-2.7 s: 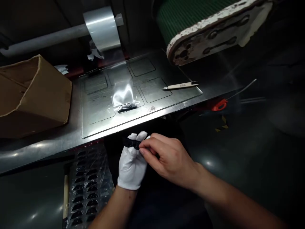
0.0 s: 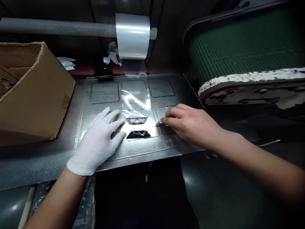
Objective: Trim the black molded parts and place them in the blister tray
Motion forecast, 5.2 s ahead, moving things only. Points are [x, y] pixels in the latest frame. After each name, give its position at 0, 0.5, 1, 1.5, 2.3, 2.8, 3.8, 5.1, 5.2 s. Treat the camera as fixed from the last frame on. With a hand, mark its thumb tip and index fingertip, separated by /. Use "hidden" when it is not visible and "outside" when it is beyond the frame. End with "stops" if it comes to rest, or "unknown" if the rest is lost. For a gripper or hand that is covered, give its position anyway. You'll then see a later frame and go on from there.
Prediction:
white utility knife: [161, 123] [182, 112] stops
black molded part: [139, 134] [142, 134] [118, 151] [91, 191] [69, 185] [69, 185] [69, 185] [73, 182] [73, 182]
left hand: [125, 132]/[128, 125] [139, 139]/[146, 133] [117, 151]/[128, 153] [91, 211]/[86, 203] [66, 180]/[66, 181] unknown
right hand: [171, 122]/[163, 123] [168, 121]/[161, 116] [157, 124]/[150, 121] [95, 224]/[103, 210] [124, 200]/[127, 195] [129, 195]/[130, 193] [134, 195]/[133, 192] [131, 195]/[132, 192] [131, 195]/[132, 192]

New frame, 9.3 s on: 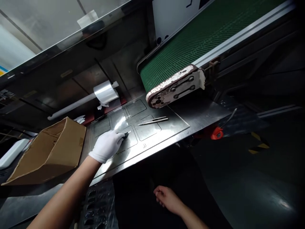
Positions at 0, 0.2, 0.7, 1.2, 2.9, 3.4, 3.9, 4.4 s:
black molded part: hidden hidden hidden hidden outside [128, 175] [133, 205] [135, 210]
right hand: [156, 193]/[154, 196] [155, 195]/[153, 197] [155, 195]/[153, 197] [154, 194]/[153, 196] outside [136, 180]/[132, 170] [141, 207]/[138, 195] [142, 216]/[142, 202]

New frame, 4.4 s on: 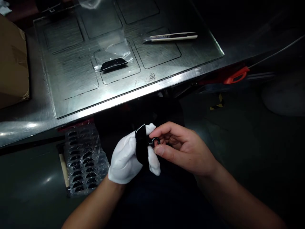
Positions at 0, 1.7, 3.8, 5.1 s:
white utility knife: [172, 37] [172, 37] [167, 37] [134, 139]
black molded part: [142, 145] [141, 149] [117, 152] [118, 154]
left hand: [129, 136]/[151, 125] [135, 148]/[147, 134] [118, 153]/[126, 134] [110, 152]/[127, 135]
right hand: [153, 150]/[151, 138] [147, 146]/[147, 144] [185, 24]/[179, 20] [137, 146]/[131, 141]

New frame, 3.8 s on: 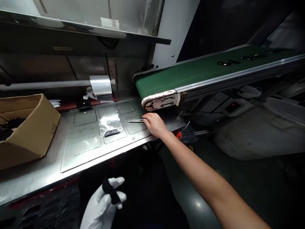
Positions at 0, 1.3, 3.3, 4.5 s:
white utility knife: [139, 120] [121, 182] [127, 170] [126, 181]
black molded part: [111, 191] [113, 189] [116, 184] [116, 184]
right hand: [144, 120]/[142, 117] [124, 184]/[120, 184] [131, 170]/[132, 170] [133, 181]/[134, 181]

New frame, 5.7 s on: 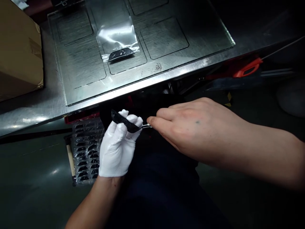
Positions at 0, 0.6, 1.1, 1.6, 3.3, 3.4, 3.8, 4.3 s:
orange air blow gun: [248, 68] [248, 68] [248, 68] outside [250, 70] [250, 70] [250, 70] hidden
white utility knife: [148, 126] [153, 98] [203, 34] stops
black molded part: [125, 122] [126, 125] hidden hidden [121, 121] [115, 118] hidden hidden
right hand: [166, 124]/[159, 127] [168, 93]/[157, 90] [212, 73]/[205, 68] outside [202, 81]/[197, 89] [193, 84]/[188, 93] unknown

